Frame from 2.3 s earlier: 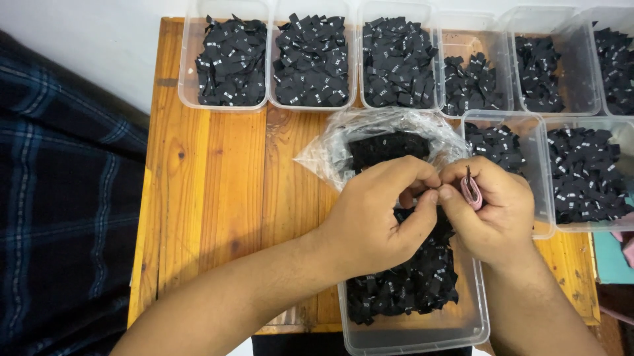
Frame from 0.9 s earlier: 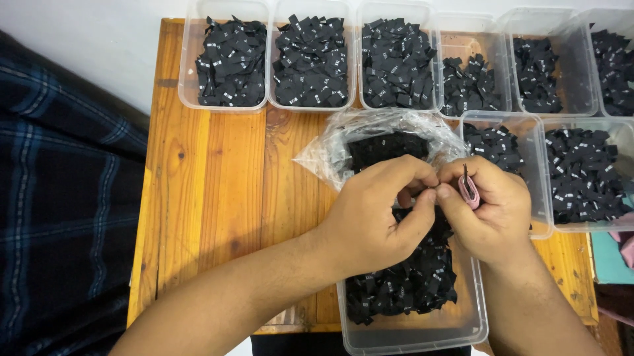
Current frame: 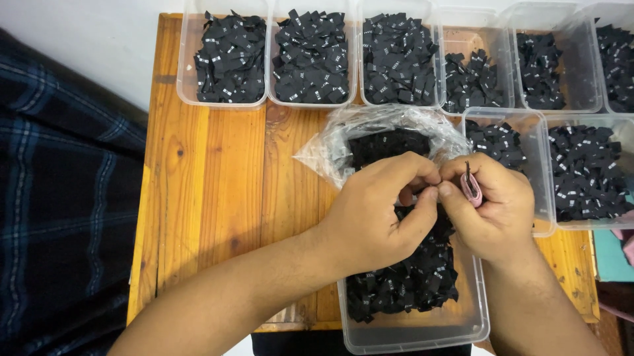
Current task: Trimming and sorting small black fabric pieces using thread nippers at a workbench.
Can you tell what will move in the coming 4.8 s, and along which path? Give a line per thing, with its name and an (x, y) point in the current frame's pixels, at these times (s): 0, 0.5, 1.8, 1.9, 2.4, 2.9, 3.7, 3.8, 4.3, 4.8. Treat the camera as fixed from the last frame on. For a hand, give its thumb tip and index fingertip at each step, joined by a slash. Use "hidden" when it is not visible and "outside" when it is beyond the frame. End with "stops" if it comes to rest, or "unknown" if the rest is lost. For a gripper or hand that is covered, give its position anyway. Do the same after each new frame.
pink thread nippers: (471, 186) (471, 187) (478, 188) (479, 188) (480, 187) (483, 189) (482, 190) (481, 190) (508, 187) (502, 188)
small black fabric label: (438, 185) (438, 186) (439, 183) (439, 183) (440, 182) (443, 184) (442, 186) (442, 185) (455, 183) (451, 182)
left hand: (433, 192)/(437, 190) (433, 193)/(436, 192) (435, 189)/(437, 188) (435, 189)/(436, 188) (434, 189)/(436, 187) (436, 192)/(435, 194) (437, 193)/(435, 196) (437, 192)/(436, 196) (435, 189)/(438, 195) (444, 191)/(448, 177)
right hand: (443, 182)/(444, 185) (444, 183)/(445, 184) (447, 181)/(448, 184) (447, 180)/(449, 184) (448, 181)/(450, 183) (450, 181)/(453, 188) (450, 183)/(454, 185) (449, 183)/(453, 185) (472, 178)/(475, 177) (464, 181)/(463, 181)

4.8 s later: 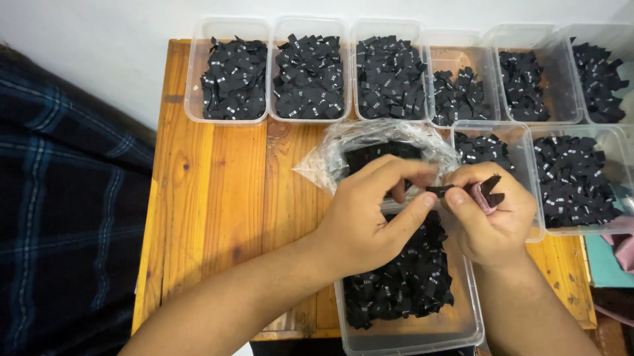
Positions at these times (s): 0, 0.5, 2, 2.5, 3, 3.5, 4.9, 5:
pink thread nippers: (487, 195) (491, 189) (438, 185) (436, 185) (437, 185) (437, 185) stops
small black fabric label: (439, 190) (436, 182) (411, 169) (415, 170) (415, 169) (415, 169) (419, 173) (420, 173)
left hand: (430, 197)/(433, 185) (422, 187)/(425, 191) (403, 165)/(409, 163) (407, 168)/(411, 169) (408, 170)/(412, 172) (407, 170)/(412, 170) (414, 174)/(419, 171) (413, 174)/(419, 170)
right hand: (452, 189)/(452, 188) (457, 187)/(452, 176) (432, 188)/(420, 173) (429, 188)/(423, 175) (430, 188)/(422, 176) (429, 185)/(420, 177) (433, 188)/(425, 177) (433, 188)/(426, 178)

